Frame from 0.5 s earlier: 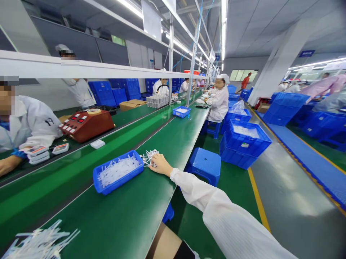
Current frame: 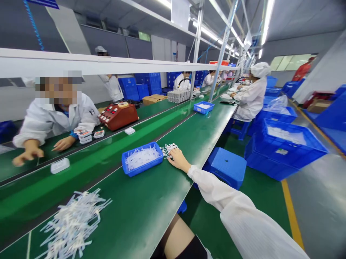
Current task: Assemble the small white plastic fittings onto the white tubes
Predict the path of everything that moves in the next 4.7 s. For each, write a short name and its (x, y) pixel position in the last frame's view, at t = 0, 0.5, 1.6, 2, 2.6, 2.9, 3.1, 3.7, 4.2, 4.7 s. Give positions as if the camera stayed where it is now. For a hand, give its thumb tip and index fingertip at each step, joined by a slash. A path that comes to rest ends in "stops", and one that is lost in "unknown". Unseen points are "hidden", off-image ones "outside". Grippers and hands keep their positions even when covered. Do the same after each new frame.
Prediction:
white plastic fitting with tubes: hidden hidden (125, 200) (126, 195) (130, 193) stops
right hand: (168, 158)/(169, 157) (168, 158)/(167, 160) (114, 203)/(120, 206) (123, 185)/(119, 187) (137, 164)/(135, 162) (136, 165)/(137, 164) (135, 162)/(137, 161) (135, 159)/(138, 158) (140, 164)/(136, 164) (138, 165)/(138, 166)

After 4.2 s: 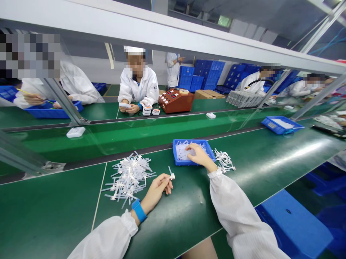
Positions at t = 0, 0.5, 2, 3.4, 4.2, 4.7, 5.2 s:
white plastic fitting with tubes: (172, 176) (172, 176) (161, 168) stops
short translucent white tube: (188, 149) (187, 152) (169, 167) (164, 173) stops
left hand: (171, 177)/(172, 182) (171, 178)/(172, 181) (161, 172)/(162, 170) (162, 172)/(162, 177) stops
right hand: (190, 155)/(186, 152) (187, 154)/(186, 155) (172, 167)/(170, 170) (166, 176)/(166, 179) stops

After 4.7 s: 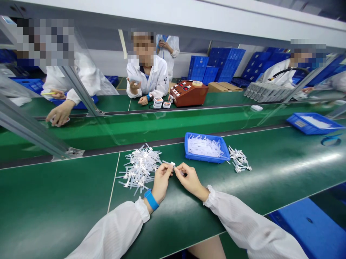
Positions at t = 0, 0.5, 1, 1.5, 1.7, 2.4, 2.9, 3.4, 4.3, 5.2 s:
left hand: (174, 166)/(173, 170) (174, 164)/(174, 169) (174, 164)/(174, 169) (175, 165)/(174, 170) (174, 165)/(174, 170) (176, 165)/(176, 170) (177, 165)/(176, 170) (176, 165)/(176, 170) (174, 165)/(175, 172) (178, 167)/(178, 177)
right hand: (175, 170)/(176, 174) (176, 168)/(177, 172) (177, 167)/(177, 171) (177, 167)/(177, 172) (177, 168)/(177, 172) (177, 168)/(177, 172) (178, 167)/(178, 171) (178, 168)/(177, 172) (178, 167)/(179, 171) (180, 168)/(184, 178)

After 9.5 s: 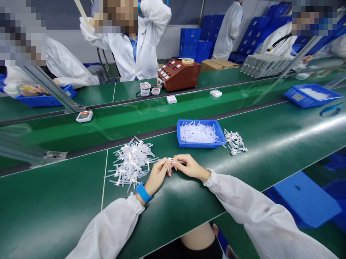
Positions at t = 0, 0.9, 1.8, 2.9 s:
left hand: (171, 160)/(172, 172) (168, 159)/(170, 169) (169, 159)/(171, 164) (171, 162)/(172, 167)

